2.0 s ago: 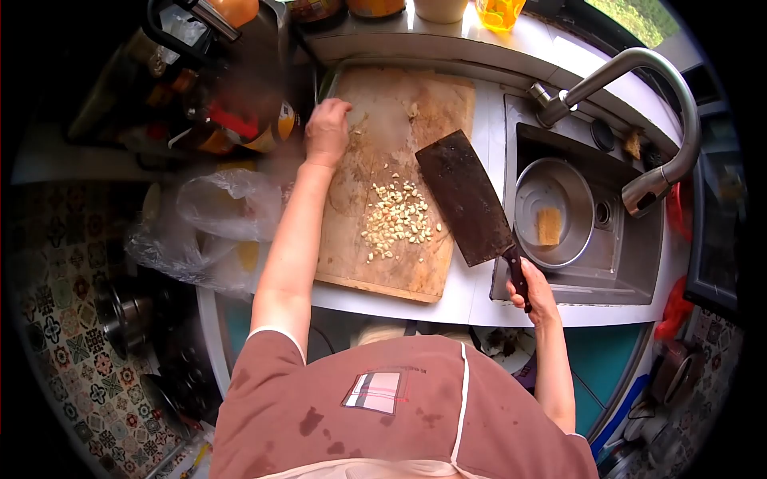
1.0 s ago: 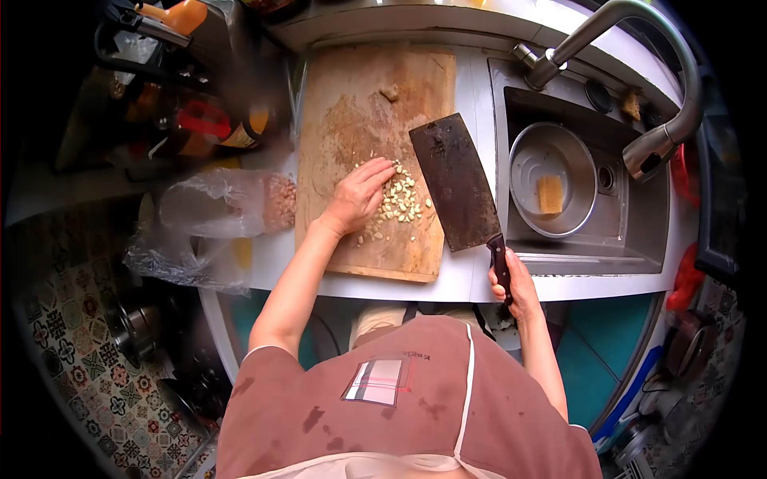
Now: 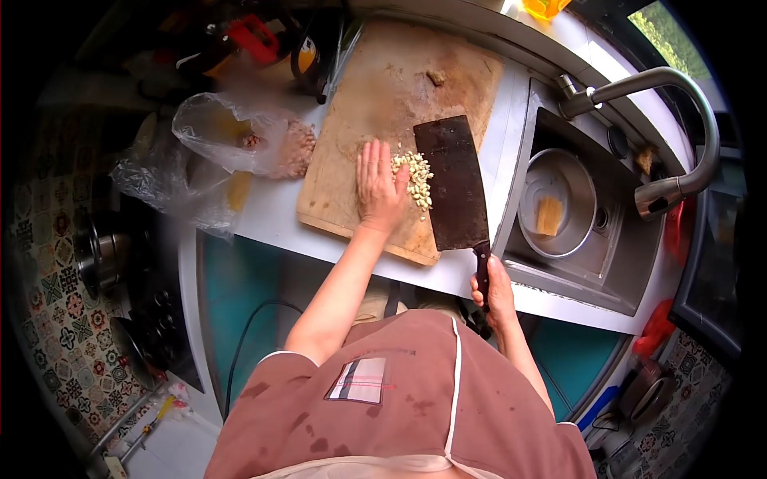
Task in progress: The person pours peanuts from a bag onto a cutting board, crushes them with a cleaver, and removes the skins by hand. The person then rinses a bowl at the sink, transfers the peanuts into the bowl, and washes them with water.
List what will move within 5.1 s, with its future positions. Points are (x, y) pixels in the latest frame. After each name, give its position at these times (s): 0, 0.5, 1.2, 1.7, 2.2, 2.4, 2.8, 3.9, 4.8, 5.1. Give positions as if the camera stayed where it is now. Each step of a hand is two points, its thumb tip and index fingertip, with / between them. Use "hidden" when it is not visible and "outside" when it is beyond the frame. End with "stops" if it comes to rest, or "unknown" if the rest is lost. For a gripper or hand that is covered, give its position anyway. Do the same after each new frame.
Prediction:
cleaver with dark handle: (457, 195) (414, 188) (422, 208) (441, 241) (458, 248) (454, 242) (455, 235) (412, 212) (434, 185) (434, 181)
pile of crushed peanuts: (413, 178) hidden hidden (441, 217) (448, 219) (446, 218) (448, 211) (405, 184) (421, 156) (421, 155)
left hand: (403, 168)/(381, 144) (395, 148)/(375, 134) (440, 147)/(437, 132) (480, 192)/(500, 190) (254, 225)/(271, 227) (299, 285)/(303, 286) (369, 231)/(368, 218) (386, 183)/(400, 173) (323, 290)/(333, 295) (351, 253)/(355, 245)
right hand: (494, 257)/(477, 259) (453, 242)/(435, 249) (443, 251)/(428, 252) (458, 294)/(436, 288) (479, 309)/(460, 303) (479, 301)/(460, 296) (471, 293)/(457, 287) (430, 272)/(416, 269) (472, 237)/(455, 251) (454, 304)/(447, 309)

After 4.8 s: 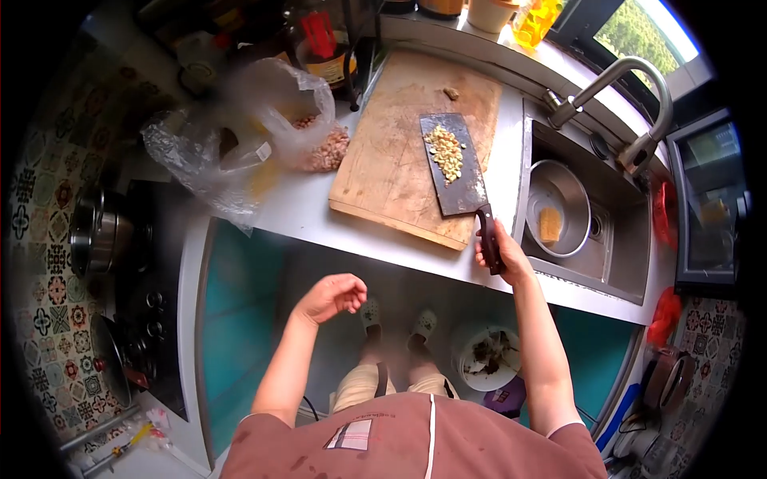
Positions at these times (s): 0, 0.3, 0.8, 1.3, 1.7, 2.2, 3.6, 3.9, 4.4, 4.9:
white bowl: hidden hidden hidden hidden hidden hidden (582, 306) (618, 238) (614, 177) (607, 168)
teal cabinet door: hidden hidden (379, 256) (404, 320) (453, 331) (460, 330) hidden hidden hidden hidden
left hand: (353, 276)/(363, 284) (371, 258)/(375, 251) (326, 292)/(322, 287) (316, 294)/(320, 296) (407, 242)/(404, 241) (403, 251)/(401, 247) (527, 248)/(523, 246) (563, 125)/(555, 115) (558, 89)/(547, 94) (567, 76)/(562, 87)
right hand: (497, 218)/(481, 236) (486, 287)/(478, 296) (416, 253)/(411, 251) (414, 320)/(411, 320) (450, 348)/(461, 343) (454, 347)/(466, 345) (604, 337)/(596, 299) (630, 266)/(633, 249) (631, 202)/(623, 183) (626, 194)/(615, 174)

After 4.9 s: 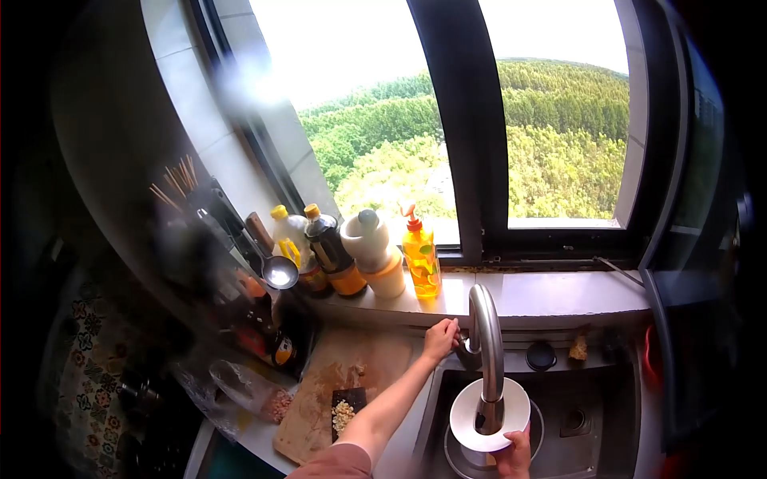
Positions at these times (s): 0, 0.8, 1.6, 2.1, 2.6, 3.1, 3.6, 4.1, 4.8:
cleaver with dark handle: (350, 416) (350, 416) (350, 416) (350, 416) (350, 416) (350, 416) (372, 434) (353, 427) (306, 446)
white bowl: (490, 413) (488, 413) (489, 425) (487, 433) (475, 447) (329, 457) (303, 440) stops
pile of crushed peanuts: (343, 416) (343, 416) (343, 416) (343, 416) (343, 416) (343, 416) (343, 416) (320, 414) (266, 453)
left hand: (456, 319)/(456, 331) (509, 417)/(520, 409) (494, 412)/(495, 401) (449, 329)/(448, 325) (379, 423)/(380, 411) (283, 453)/(291, 445) (267, 441)/(277, 435) (247, 425)/(245, 417) (287, 435)/(284, 419)
right hand: (508, 437)/(517, 407) (500, 435)/(514, 412) (504, 445)/(516, 417) (504, 448)/(511, 428) (480, 462)/(482, 445) (327, 461)/(332, 448) (371, 475)/(389, 470) (354, 472)/(362, 476) outside

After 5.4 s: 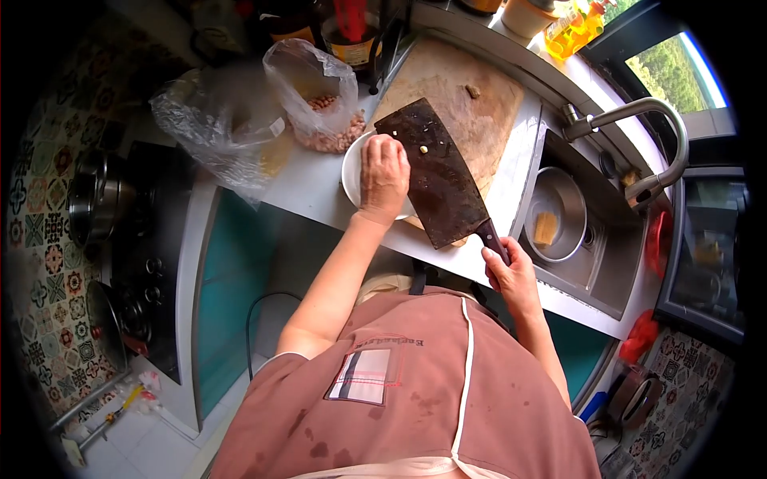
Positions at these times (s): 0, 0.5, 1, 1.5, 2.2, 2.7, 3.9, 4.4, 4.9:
cleaver with dark handle: (439, 184) (449, 198) (473, 197) (467, 146) (451, 141) (449, 150) stops
white bowl: (374, 176) (374, 176) (374, 176) (374, 176) (374, 176) (403, 188) (570, 262) (566, 255) (564, 252)
pile of crushed peanuts: (416, 189) (400, 181) (400, 181) (423, 186) (428, 182) (455, 198) (637, 288) (625, 264) (623, 260)
left hand: (404, 153)/(400, 147) (456, 127)/(451, 122) (388, 156)/(384, 146) (389, 188)/(395, 171) (394, 196)/(400, 171) (427, 192)/(436, 171) (582, 278)/(589, 270) (583, 276)/(576, 270) (579, 275)/(584, 266)
right hand: (484, 250)/(486, 249) (492, 265)/(497, 262) (515, 272)/(517, 269) (512, 210)/(517, 194) (469, 201)/(478, 175) (436, 217)/(441, 180) (596, 294)/(600, 272) (595, 284)/(595, 262) (595, 280)/(595, 258)

